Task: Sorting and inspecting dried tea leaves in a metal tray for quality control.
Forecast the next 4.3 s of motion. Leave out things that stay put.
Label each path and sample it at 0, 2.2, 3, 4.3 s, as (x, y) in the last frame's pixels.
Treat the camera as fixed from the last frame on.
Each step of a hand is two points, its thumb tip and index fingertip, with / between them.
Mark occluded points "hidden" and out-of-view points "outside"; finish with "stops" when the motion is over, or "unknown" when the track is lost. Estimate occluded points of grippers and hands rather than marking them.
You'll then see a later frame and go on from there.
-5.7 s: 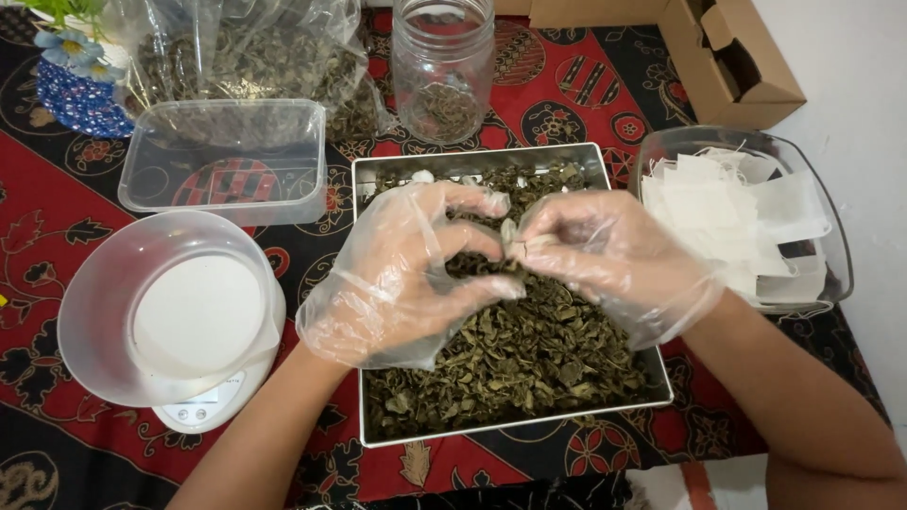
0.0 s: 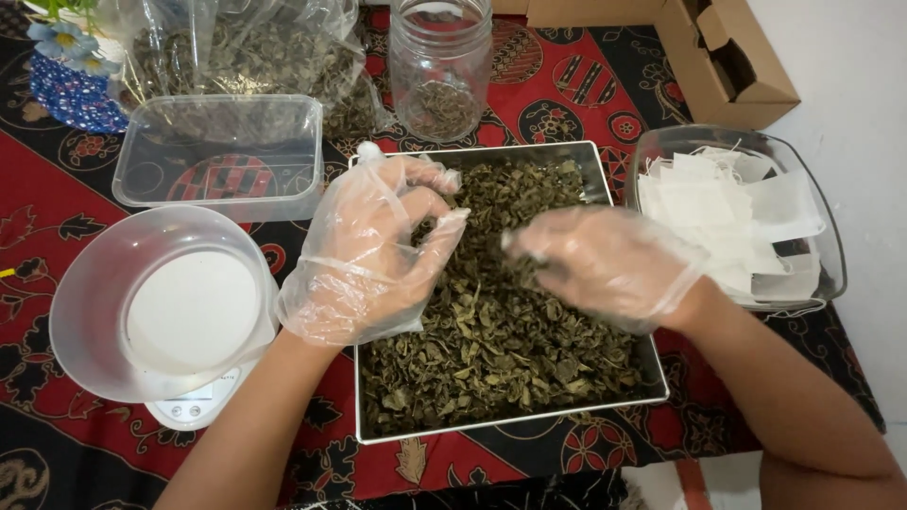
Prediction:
handful of dried tea leaves: hidden (549, 273) (538, 232) (532, 229)
left hand: (457, 213)/(441, 225) (464, 218)/(442, 232) (508, 293)/(481, 260) (490, 257)/(478, 252)
right hand: (536, 259)/(509, 250) (552, 292)/(527, 284) (528, 257)/(513, 242) (535, 231)/(503, 217)

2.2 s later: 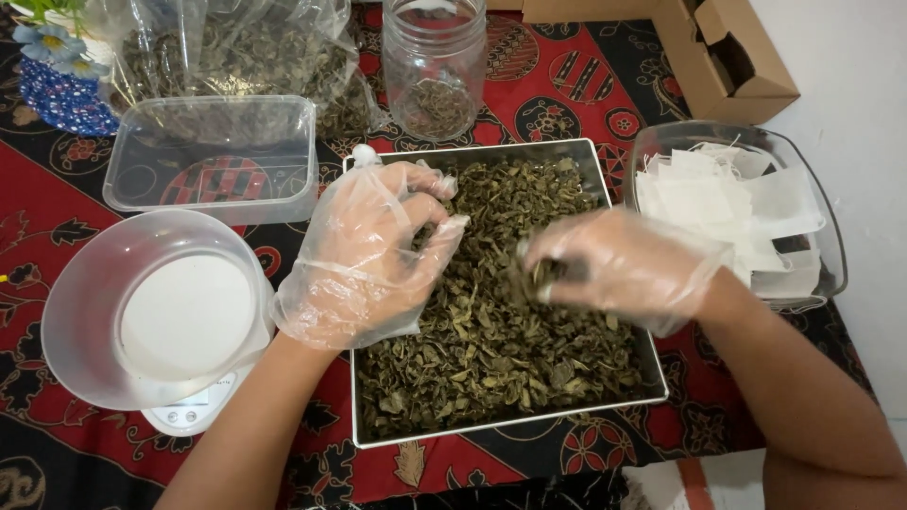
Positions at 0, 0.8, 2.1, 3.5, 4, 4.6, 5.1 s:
handful of dried tea leaves: (546, 272) (534, 231) (527, 229) hidden hidden hidden hidden
left hand: (458, 219)/(436, 233) (503, 295)/(476, 261) (485, 258)/(473, 252) (476, 235)/(465, 236) stops
right hand: (549, 291)/(524, 283) (524, 258)/(508, 241) (530, 231)/(498, 217) (571, 277)/(538, 275) (559, 216)/(561, 184) (585, 192)/(556, 174) (572, 212)/(545, 222)

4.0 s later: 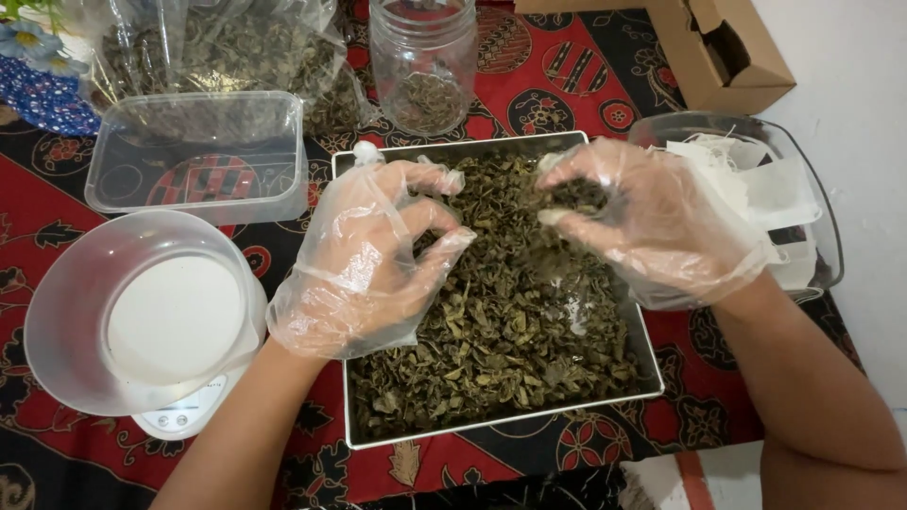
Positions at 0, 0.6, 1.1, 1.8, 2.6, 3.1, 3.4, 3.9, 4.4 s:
left hand: (459, 232)/(451, 233) (464, 232)/(448, 233) (460, 230)/(447, 235) (418, 212)/(428, 218) (418, 215)/(435, 220) (417, 219)/(434, 229) (423, 217)/(444, 221) (425, 218)/(444, 221) (431, 215)/(440, 217)
right hand: (551, 211)/(552, 179) (578, 187)/(547, 169) (565, 208)/(537, 217) (563, 252)/(537, 184) (557, 200)/(546, 216) (601, 229)/(559, 212) (590, 169)/(567, 178) (563, 209)/(554, 191) (555, 190)/(547, 189)

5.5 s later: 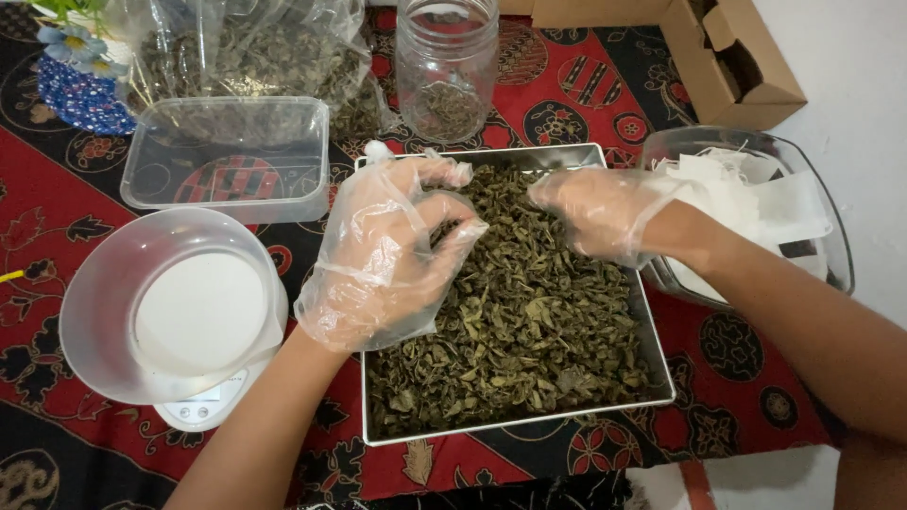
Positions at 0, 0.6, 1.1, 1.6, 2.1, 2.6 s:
handful of dried tea leaves: hidden (568, 198) (544, 210) hidden hidden hidden
right hand: (587, 233)/(534, 205) (555, 221)/(545, 208) (553, 208)/(516, 206) (545, 204)/(532, 199) (560, 233)/(556, 234) (558, 225)/(537, 231)

